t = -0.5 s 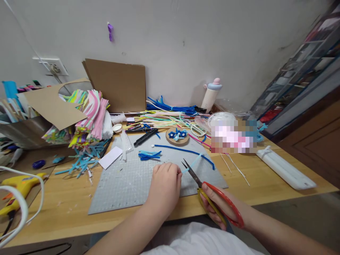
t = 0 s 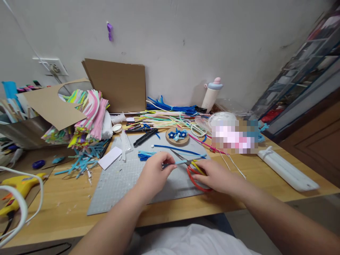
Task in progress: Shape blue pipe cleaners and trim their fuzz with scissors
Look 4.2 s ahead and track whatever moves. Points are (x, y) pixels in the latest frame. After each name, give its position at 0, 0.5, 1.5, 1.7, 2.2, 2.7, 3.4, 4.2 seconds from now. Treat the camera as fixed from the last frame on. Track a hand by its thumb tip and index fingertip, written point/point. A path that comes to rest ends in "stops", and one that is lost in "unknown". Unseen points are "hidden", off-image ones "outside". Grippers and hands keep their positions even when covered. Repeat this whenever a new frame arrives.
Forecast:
long light blue pipe cleaner: (187, 161) (190, 159) (195, 155) stops
short light blue pipe cleaner piece: hidden (164, 154) (168, 161) (168, 162) (168, 161) (175, 164) (168, 157) (166, 159)
left hand: (174, 165)/(174, 166) (168, 156)/(166, 151) (167, 162)/(168, 160) (166, 163)/(168, 164) (167, 160)/(168, 160) (168, 157)/(166, 157) (165, 156)/(164, 155) (164, 155)/(162, 158)
right hand: (191, 176)/(195, 177) (169, 154)/(175, 161) (167, 162)/(170, 163) (167, 163)/(170, 164) (168, 161)/(171, 163) (170, 159)/(172, 161) (170, 159)/(172, 164) (169, 161)/(172, 167)

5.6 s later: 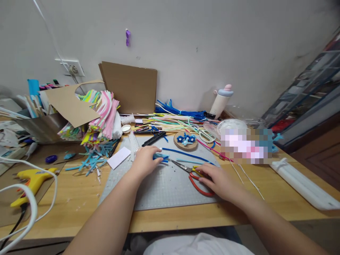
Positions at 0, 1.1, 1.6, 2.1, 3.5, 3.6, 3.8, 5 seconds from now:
red and yellow handled scissors: (193, 174) (199, 178) (199, 178) (199, 178) (201, 163) (202, 165) (204, 167) (157, 156)
long light blue pipe cleaner: (189, 162) (215, 137) hidden hidden hidden hidden hidden hidden
long dark blue pipe cleaner: (191, 156) (219, 144) hidden hidden hidden hidden hidden hidden
left hand: (162, 158)/(162, 152) (157, 148)/(158, 147) (149, 147)/(151, 140) (157, 157)/(157, 146) (87, 141)/(81, 134) (93, 141)/(83, 134) (121, 139)/(116, 132) (159, 163)/(157, 153)
right hand: (200, 177)/(196, 174) (217, 143)/(213, 144) (187, 119)/(182, 119) (172, 163)/(173, 159) (203, 165)/(200, 165) unknown

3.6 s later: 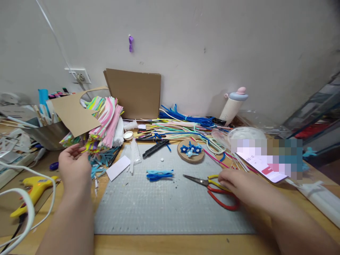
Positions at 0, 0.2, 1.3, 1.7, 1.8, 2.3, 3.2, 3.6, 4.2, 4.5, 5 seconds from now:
red and yellow handled scissors: (209, 186) (211, 188) (151, 181) (144, 177) (143, 177) (127, 142) (139, 137) stops
white handled scissors: hidden hidden hidden (219, 125) (223, 122) (237, 126) (213, 166) (201, 177) (202, 177) (198, 178) (199, 178)
short light blue pipe cleaner piece: hidden hidden hidden hidden hidden hidden hidden (163, 170) (183, 182) (182, 186) (177, 182)
left hand: (92, 151)/(83, 144) (119, 150)/(114, 143) (157, 183)/(157, 168) (151, 178)/(151, 164) (151, 176)/(150, 163) (133, 148)/(124, 140) (163, 160)/(161, 161) (162, 170)/(162, 171) (177, 182)/(179, 184) (177, 186)/(180, 189) (177, 184)/(177, 177)

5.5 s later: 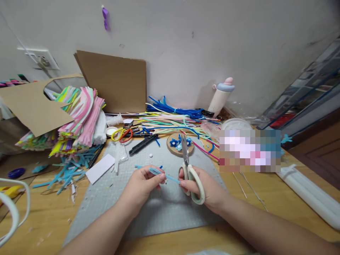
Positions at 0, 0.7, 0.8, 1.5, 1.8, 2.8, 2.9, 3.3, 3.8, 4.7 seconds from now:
white handled scissors: (189, 174) (188, 181) (187, 182) (187, 185) stops
short light blue pipe cleaner piece: (165, 176) (149, 165) (148, 165) (148, 166) (152, 169) (153, 170) (152, 169) (150, 165) (150, 166) (153, 168)
left hand: (168, 174)/(165, 175) (155, 166)/(151, 165) (155, 167)/(151, 166) (153, 167)/(150, 166) (154, 169)/(152, 167) (155, 169)/(153, 168) (155, 169)/(152, 167) (152, 166)/(149, 163) (148, 163)/(146, 163) (150, 165)/(149, 165)
right hand: (178, 183)/(181, 178) (182, 196)/(194, 186) (182, 199)/(194, 188) (182, 203)/(193, 189) (181, 207)/(193, 190) (182, 208)/(195, 192) (182, 211)/(195, 193) (181, 202)/(195, 195) (181, 201)/(195, 193) (182, 205)/(194, 193)

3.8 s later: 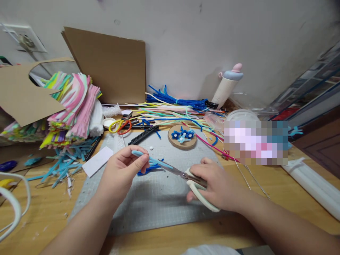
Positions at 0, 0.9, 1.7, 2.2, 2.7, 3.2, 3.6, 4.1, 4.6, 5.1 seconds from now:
left hand: (148, 156)/(146, 156) (150, 158)/(149, 158) (151, 160)/(150, 158) (149, 158)/(147, 157) (152, 160)/(151, 159) (154, 161)/(151, 160) (150, 161)/(148, 159) stops
right hand: (184, 196)/(199, 188) (185, 200)/(198, 187) (185, 201)/(198, 188) (185, 201)/(201, 193) (185, 204)/(196, 189) (185, 204)/(198, 189) (185, 204)/(198, 189) stops

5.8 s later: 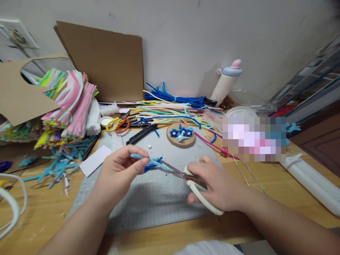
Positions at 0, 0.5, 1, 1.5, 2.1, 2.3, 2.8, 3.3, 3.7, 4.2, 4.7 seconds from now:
short light blue pipe cleaner piece: (150, 161) (150, 160) (153, 163) (153, 163) (151, 161) (151, 163) (152, 163) (153, 163) (149, 158) (145, 154) (152, 159)
left hand: (149, 159)/(147, 157) (148, 160)/(146, 156) (150, 161)/(149, 159) (151, 162)/(149, 158) (149, 160)/(147, 157) (150, 161)/(149, 158) (151, 161)/(150, 159) (152, 161)/(150, 159) (146, 157)/(144, 154) (144, 154)/(142, 150) (149, 158)/(147, 156)
right hand: (185, 199)/(197, 186) (184, 198)/(197, 185) (185, 202)/(198, 186) (185, 202)/(197, 185) (185, 201)/(198, 185) (184, 201)/(197, 185) (184, 200)/(198, 186) (184, 201)/(198, 189) (184, 198)/(199, 191) (183, 191)/(199, 189) (184, 195)/(198, 185)

